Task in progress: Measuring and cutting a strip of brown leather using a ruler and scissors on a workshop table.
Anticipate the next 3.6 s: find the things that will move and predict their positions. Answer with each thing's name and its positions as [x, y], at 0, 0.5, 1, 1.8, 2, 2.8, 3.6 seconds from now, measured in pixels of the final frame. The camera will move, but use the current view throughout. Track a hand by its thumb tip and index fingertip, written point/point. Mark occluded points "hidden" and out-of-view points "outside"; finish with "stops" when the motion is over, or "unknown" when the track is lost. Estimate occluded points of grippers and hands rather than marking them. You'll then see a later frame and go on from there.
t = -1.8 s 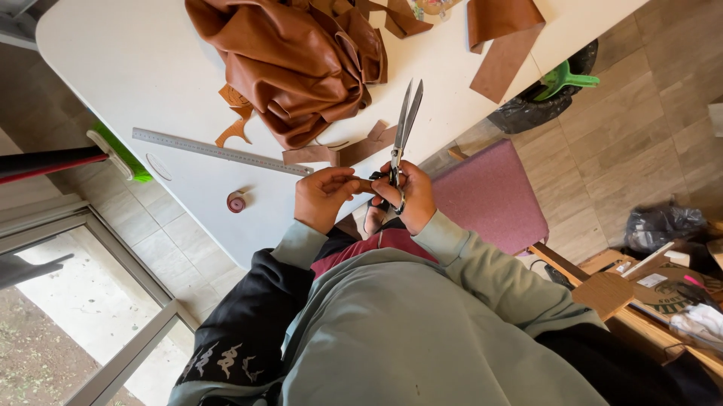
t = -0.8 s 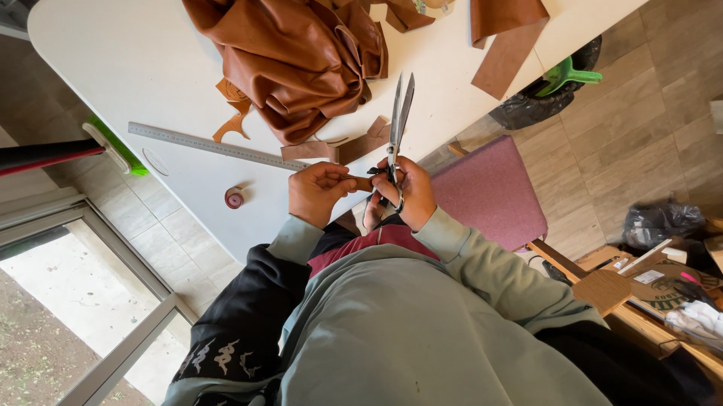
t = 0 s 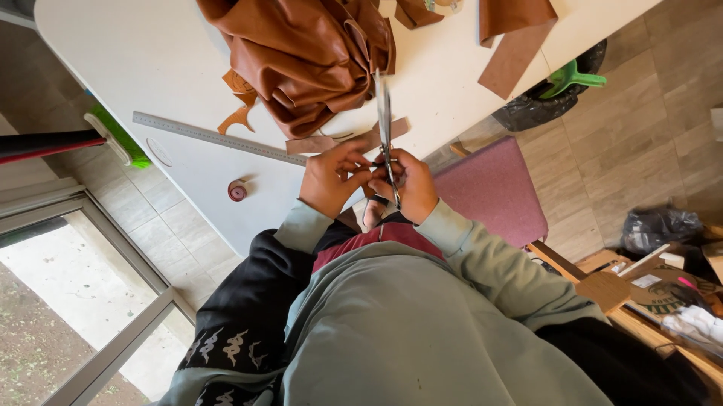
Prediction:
large metal scissors: [386, 142] [417, 129] [415, 125] [405, 129] [404, 126] [365, 201] [351, 200]
short brown leather piece: [366, 168] [378, 147] [376, 165] [375, 162] [374, 162] [331, 149] [328, 152]
left hand: [369, 174]/[367, 144] [375, 166]/[374, 162] [365, 177]/[366, 174] [367, 172]/[370, 163] [370, 173]/[374, 164] [324, 150]/[332, 150] [341, 168]/[346, 172]
right hand: [372, 183]/[377, 159] [381, 156]/[398, 141] [387, 158]/[404, 133] [382, 155]/[400, 133] [380, 158]/[397, 135] [404, 243]/[396, 236] [387, 234]/[387, 235]

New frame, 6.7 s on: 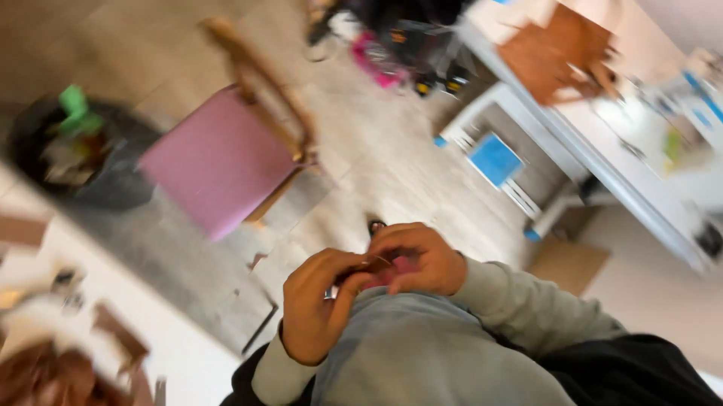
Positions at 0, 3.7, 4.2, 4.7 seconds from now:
short brown leather piece: [378, 261] [592, 96] stops

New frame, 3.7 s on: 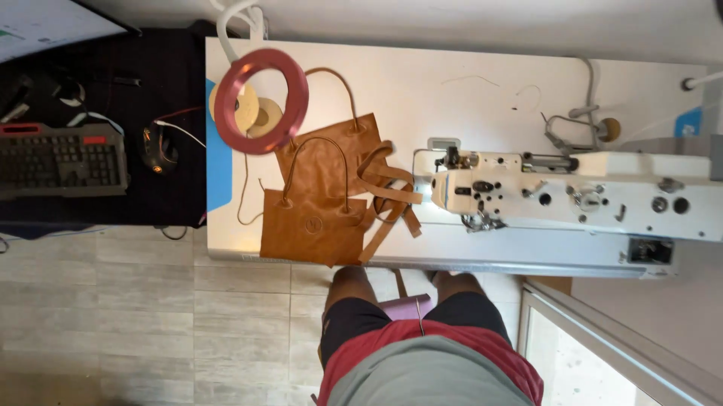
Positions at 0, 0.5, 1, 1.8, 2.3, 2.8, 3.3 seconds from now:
long brown leather strap: [386, 209] [386, 209] [386, 209] [346, 199] [280, 203] [283, 164] [284, 155]
looped brown leather strap: [376, 160] [376, 160] [376, 160] [376, 160] [376, 160] [301, 181] [304, 175]

